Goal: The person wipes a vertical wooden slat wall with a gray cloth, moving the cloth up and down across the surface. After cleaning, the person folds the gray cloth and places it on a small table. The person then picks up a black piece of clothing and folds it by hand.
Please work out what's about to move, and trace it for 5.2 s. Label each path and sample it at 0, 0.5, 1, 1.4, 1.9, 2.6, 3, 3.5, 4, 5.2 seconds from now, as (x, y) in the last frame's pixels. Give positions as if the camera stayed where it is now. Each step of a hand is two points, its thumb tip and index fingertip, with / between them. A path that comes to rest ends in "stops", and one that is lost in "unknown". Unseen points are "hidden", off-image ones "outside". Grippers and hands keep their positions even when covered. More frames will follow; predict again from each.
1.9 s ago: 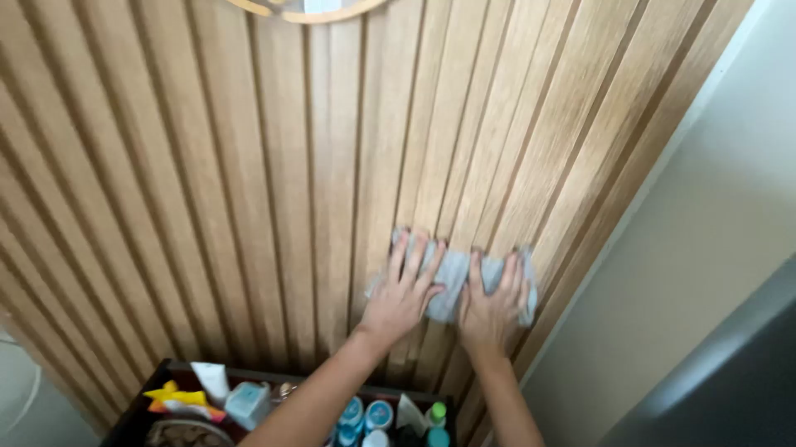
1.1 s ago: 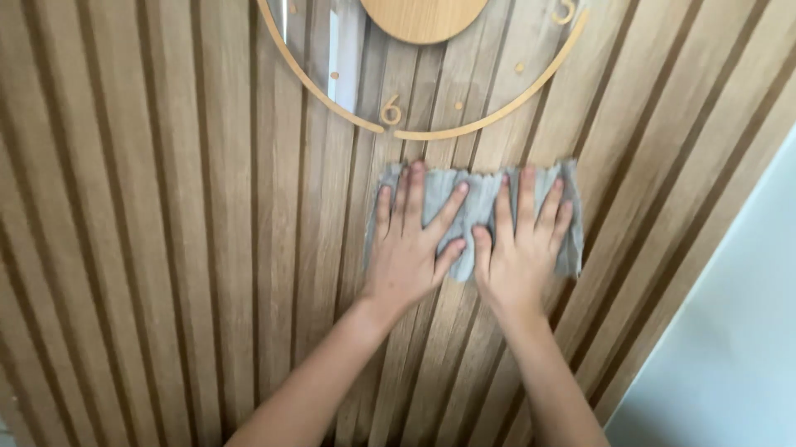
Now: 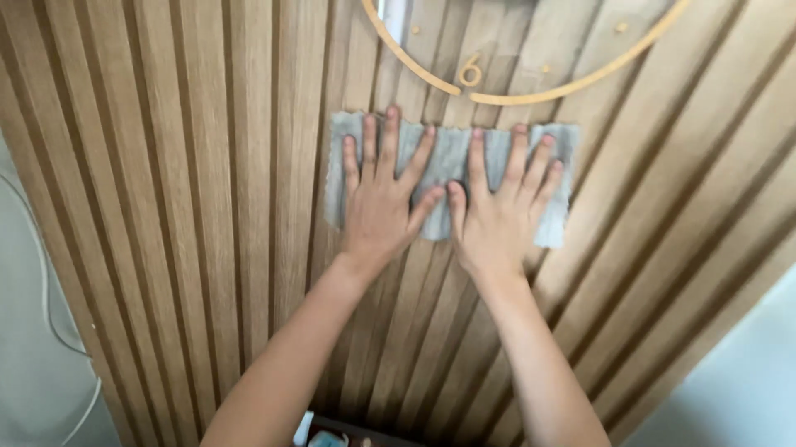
gray cloth: (450, 176) (405, 326) (390, 230) (380, 147) (344, 320) (291, 80) (280, 257) (262, 225) (205, 80) (310, 114)
left hand: (445, 190)/(432, 130) (403, 337)/(397, 288) (335, 208)/(360, 176) (378, 152)/(351, 87) (346, 330)/(326, 282) (284, 83)/(236, 18) (282, 268)/(264, 214) (256, 229)/(230, 185) (217, 70)/(149, 12) (318, 121)/(270, 56)
right hand: (446, 180)/(471, 133) (415, 345)/(433, 306) (430, 230)/(450, 199) (366, 185)/(412, 124) (365, 363)/(368, 323) (291, 112)/(290, 56) (296, 300)/(288, 255) (321, 248)/(280, 232) (194, 129)/(199, 63) (318, 152)/(313, 99)

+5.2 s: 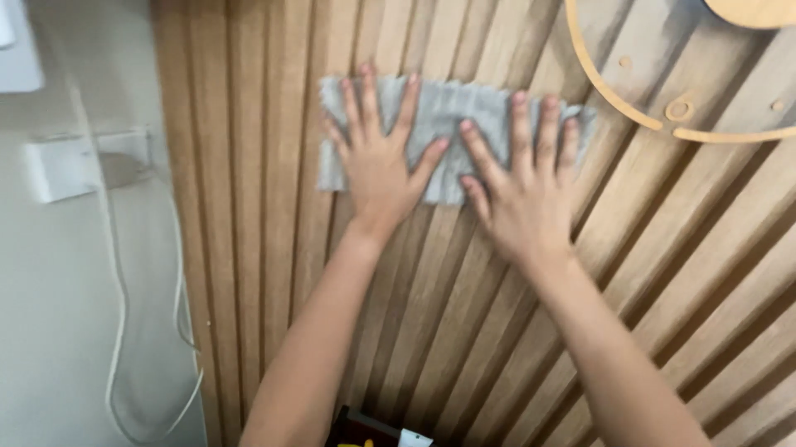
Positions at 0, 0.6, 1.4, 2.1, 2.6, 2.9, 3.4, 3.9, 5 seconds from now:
gray cloth: (450, 137) (389, 346) (570, 298) outside (697, 370) (642, 436) outside (727, 390) (760, 315)
left hand: (451, 143)/(417, 79) (390, 352)/(359, 304) (558, 309)/(546, 255) outside (709, 390)/(690, 325) outside/(635, 400) outside (729, 409)/(748, 352) (765, 318)/(771, 255)
right hand: (460, 175)/(460, 122) (442, 384)/(419, 353) (572, 335)/(573, 297) outside (686, 377)/(705, 350) outside/(658, 434) outside (716, 416)/(771, 398) (725, 333)/(787, 301)

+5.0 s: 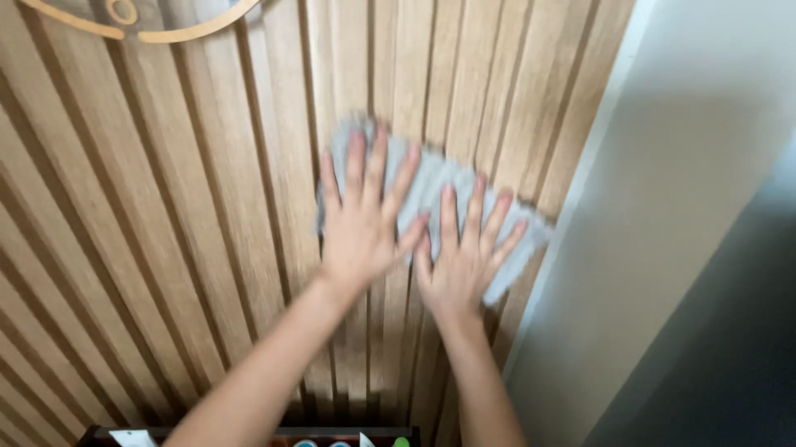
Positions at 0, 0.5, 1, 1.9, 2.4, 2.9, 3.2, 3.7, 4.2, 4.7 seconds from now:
gray cloth: (430, 205) (403, 361) (366, 140) (363, 330) (295, 133) (328, 329) (292, 305) (197, 201) (234, 321) (34, 69)
left hand: (433, 207)/(415, 146) (377, 380)/(412, 340) (365, 164)/(353, 97) (360, 357)/(333, 306) (298, 161)/(274, 97) (299, 356)/(304, 316) (279, 363)/(257, 282) (209, 219)/(165, 156) (210, 339)/(191, 290) (16, 68)/outside
right hand: (421, 229)/(446, 185) (409, 383)/(422, 353) (374, 183)/(399, 125) (390, 340)/(376, 313) (301, 149)/(296, 87) (335, 352)/(340, 311) (344, 322)/(327, 286) (226, 229)/(227, 174) (266, 356)/(261, 307) (101, 129)/(80, 47)

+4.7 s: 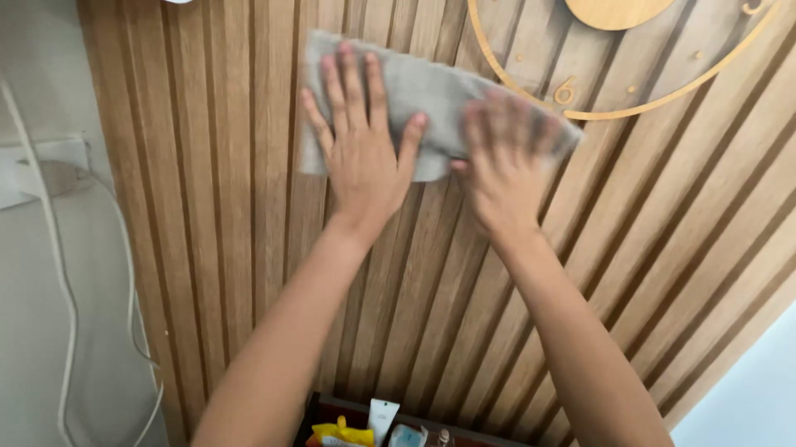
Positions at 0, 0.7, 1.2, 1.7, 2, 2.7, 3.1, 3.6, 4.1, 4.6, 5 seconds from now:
gray cloth: (430, 114) (373, 322) (337, 120) (330, 233) (321, 330) (277, 124) (275, 281) (225, 228) (231, 211) (248, 337) (412, 326)
left hand: (426, 113)/(366, 55) (382, 339)/(360, 292) (343, 123)/(292, 69) (340, 252)/(309, 201) (330, 340)/(295, 305) (275, 135)/(233, 91) (271, 285)/(238, 249) (213, 240)/(168, 213) (232, 228)/(183, 193) (241, 349)/(230, 338) (378, 366)/(375, 307)
right hand: (447, 160)/(468, 105) (424, 361)/(394, 335) (365, 167)/(366, 107) (348, 275)/(331, 235) (372, 351)/(332, 334) (267, 166)/(276, 105) (305, 323)/(273, 284) (283, 221)/(250, 223) (256, 256)/(248, 210) (278, 343)/(260, 336) (467, 321)/(442, 301)

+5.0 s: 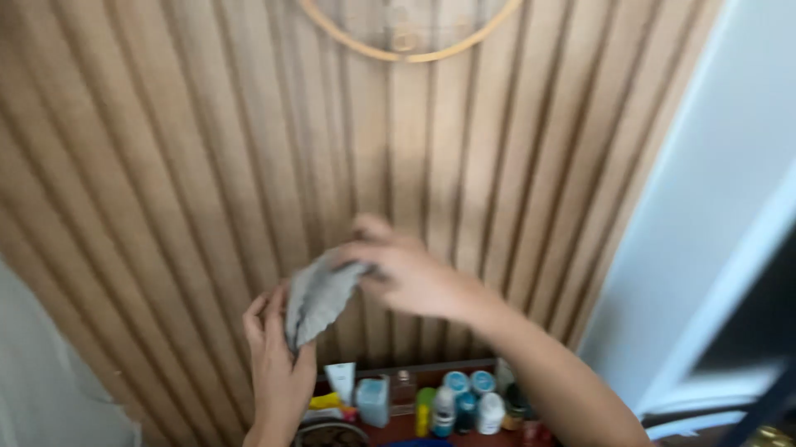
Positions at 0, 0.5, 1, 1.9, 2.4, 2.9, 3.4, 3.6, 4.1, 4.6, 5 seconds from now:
gray cloth: (321, 296) (550, 260) (590, 141) (529, 303) (586, 64) (548, 189) (519, 293) (533, 240) (491, 118) (460, 261) (460, 222)
left hand: (305, 338)/(286, 288) (492, 250)/(494, 235) (610, 142)/(600, 74) (495, 300)/(543, 279) (558, 13)/outside (540, 212)/(537, 160) (495, 297)/(524, 275) (493, 227)/(528, 201) (498, 151)/(498, 98) (456, 290)/(470, 259) (471, 240)/(461, 198)
right hand: (364, 277)/(335, 266) (613, 227)/(628, 214) (613, 119)/(669, 89) (544, 300)/(549, 296) (591, 24)/(621, 31) (544, 185)/(580, 155) (517, 295)/(526, 269) (525, 251)/(562, 217) (505, 123)/(528, 82) (464, 283)/(486, 244) (481, 234)/(494, 202)

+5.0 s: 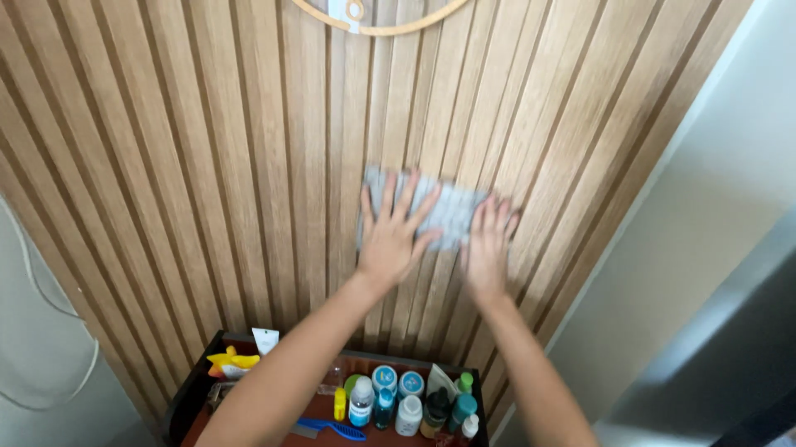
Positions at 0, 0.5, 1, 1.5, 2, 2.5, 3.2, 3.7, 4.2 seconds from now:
gray cloth: (438, 214) (445, 170) (421, 287) (371, 79) (376, 210) (358, 244) (294, 286) (347, 149) (348, 151)
left hand: (441, 232)/(440, 189) (442, 171)/(437, 124) (414, 287)/(403, 269) (417, 113)/(413, 62) (362, 230)/(379, 207) (335, 246)/(342, 216) (259, 268)/(268, 252) (286, 142)/(299, 112) (359, 178)/(342, 111)
right hand: (463, 232)/(479, 201) (444, 173)/(458, 132) (443, 294)/(424, 270) (398, 125)/(413, 76) (387, 244)/(388, 211) (386, 267)/(389, 242) (359, 283)/(363, 270) (392, 131)/(396, 137) (361, 170)/(377, 132)

